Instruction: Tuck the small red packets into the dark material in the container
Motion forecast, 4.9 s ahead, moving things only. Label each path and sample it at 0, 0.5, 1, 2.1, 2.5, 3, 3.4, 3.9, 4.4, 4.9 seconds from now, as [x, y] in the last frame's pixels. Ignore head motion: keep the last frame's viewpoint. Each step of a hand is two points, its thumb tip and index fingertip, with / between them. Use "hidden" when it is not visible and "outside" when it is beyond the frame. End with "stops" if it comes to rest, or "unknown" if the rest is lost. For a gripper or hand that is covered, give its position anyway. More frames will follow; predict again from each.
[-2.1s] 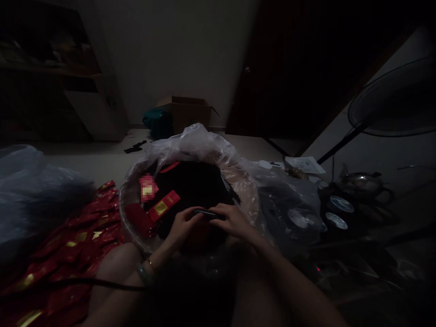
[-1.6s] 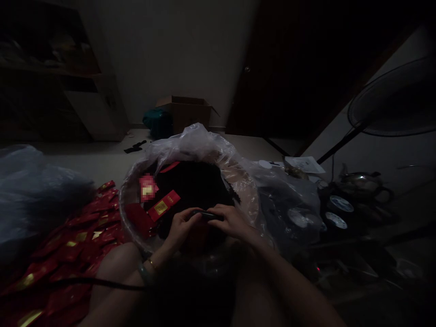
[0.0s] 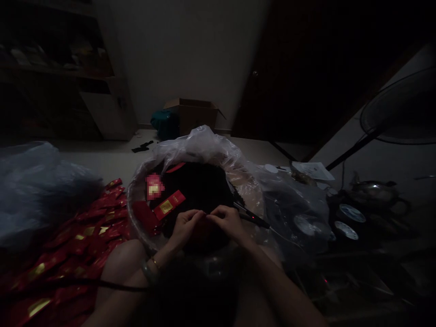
red packet with gold label: [203, 231] [141, 180] hidden hidden hidden hidden hidden hidden hidden hidden
red packet with gold label: [169, 205] [171, 202] [174, 208] [199, 207] [205, 212] [205, 209] [200, 211] [178, 202] [174, 199] [186, 201]
left hand: [204, 212]/[207, 216] [177, 206]/[177, 194] [174, 203]/[175, 202] [198, 204]/[200, 209] [199, 207]/[202, 209] [201, 217]/[205, 201] [195, 216]/[200, 203] [181, 207]/[179, 195] [177, 203]/[173, 190] [185, 208]/[184, 195]
right hand: [207, 216]/[208, 218] [188, 175]/[187, 166] [183, 202]/[181, 188] [203, 206]/[201, 206] [199, 215]/[202, 224] [203, 205]/[198, 212] unknown

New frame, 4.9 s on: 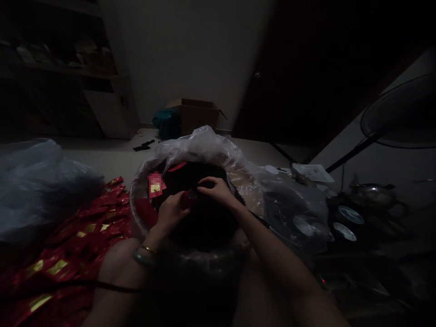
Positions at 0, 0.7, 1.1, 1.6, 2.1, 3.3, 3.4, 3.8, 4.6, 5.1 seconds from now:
red packet with gold label: [188, 199] [190, 201] [191, 200] [191, 202] [190, 206] [195, 208] [196, 209] [195, 207] [199, 220] [197, 218]
left hand: [187, 207]/[185, 193] [190, 206]/[189, 195] [192, 205]/[187, 195] [194, 208]/[188, 194] [195, 211]/[190, 206] [201, 216]/[198, 208] [202, 217]/[197, 210] [201, 216]/[199, 207] [204, 209]/[203, 208] [200, 203]/[199, 202]
right hand: [197, 189]/[197, 185] [196, 195]/[191, 189] [195, 198]/[191, 189] [195, 204]/[193, 198] [197, 207]/[195, 197] [208, 200]/[198, 197] [208, 204]/[197, 202] [199, 211]/[191, 203] [204, 205]/[198, 188] [203, 206]/[199, 187]

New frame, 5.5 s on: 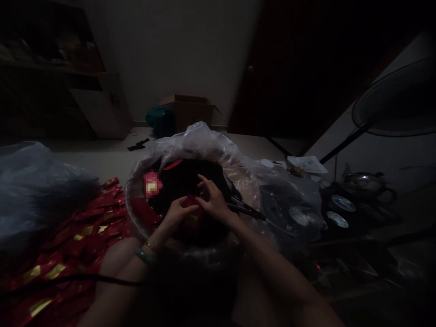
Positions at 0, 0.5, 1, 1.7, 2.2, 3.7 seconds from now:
black handheld heat sealer: [247, 210] [247, 210] [246, 209] [221, 206] [221, 205] [217, 206]
red packet with gold label: [193, 215] [195, 220] [199, 211] [205, 221] stops
left hand: [200, 206]/[197, 202] [199, 202]/[199, 204] [209, 215]/[207, 211] [213, 225]/[210, 222] stops
right hand: [197, 199]/[196, 177] [200, 203]/[199, 202] [229, 205]/[232, 192] [208, 210]/[205, 202] [210, 209]/[207, 201] [208, 209]/[204, 204]

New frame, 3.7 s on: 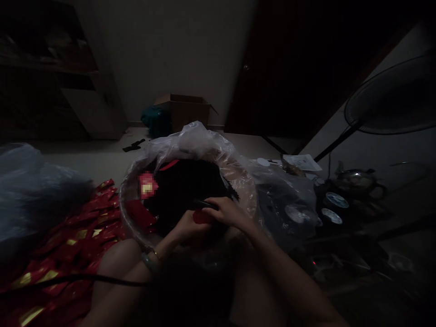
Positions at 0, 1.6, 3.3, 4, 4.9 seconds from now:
black handheld heat sealer: [213, 207] [245, 212] stops
red packet with gold label: [200, 223] [157, 185] hidden hidden hidden
red packet with gold label: [146, 186] hidden [152, 211] [143, 199] [166, 213]
red packet with gold label: hidden hidden [132, 193] [127, 189] [149, 207]
left hand: [210, 226]/[208, 222] [190, 209]/[193, 207] [143, 197]/[135, 189] [143, 196]/[139, 185] [168, 199]/[171, 198]
right hand: [204, 210]/[200, 205] [196, 177]/[192, 165] [162, 203]/[160, 206] [149, 197]/[143, 187] [180, 194]/[178, 195]

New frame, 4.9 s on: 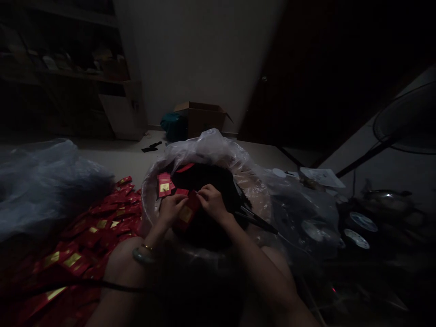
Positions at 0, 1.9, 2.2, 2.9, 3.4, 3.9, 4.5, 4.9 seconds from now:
red packet with gold label: [187, 211] [211, 225] [200, 217] [183, 196] [190, 201] [197, 202] stops
left hand: [186, 198]/[188, 198] [206, 228]/[211, 218] [198, 221]/[199, 209] [189, 201]/[181, 190] [193, 207]/[188, 196] [199, 208]/[196, 197] stops
right hand: [197, 195]/[196, 196] [216, 207]/[215, 228] [229, 203]/[217, 206] [179, 239]/[178, 220] [206, 207]/[204, 203] [203, 195]/[201, 186] [204, 196]/[198, 193] [202, 205]/[198, 195]

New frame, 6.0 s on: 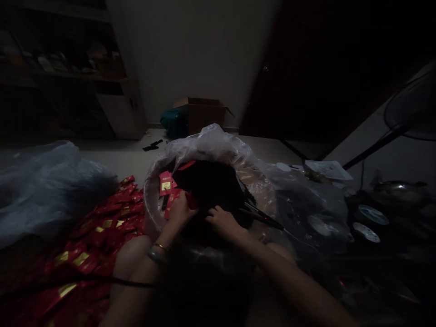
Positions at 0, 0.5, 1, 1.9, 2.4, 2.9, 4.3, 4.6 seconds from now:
red packet with gold label: [191, 202] [195, 203] [196, 205] [197, 206] [197, 207] [198, 208] [202, 216] [205, 221]
left hand: [196, 207]/[189, 197] [199, 209]/[193, 198] [201, 211]/[195, 202] [196, 212]/[198, 200] [197, 213]/[196, 207] [198, 211]/[198, 205] [200, 207]/[200, 205] [204, 207]/[204, 207]
right hand: [212, 222]/[207, 224] [205, 190]/[202, 180] [200, 205]/[197, 202] [204, 197]/[199, 196] [200, 199]/[196, 199] [201, 210]/[200, 203] [205, 209]/[204, 203] [207, 206]/[209, 207]

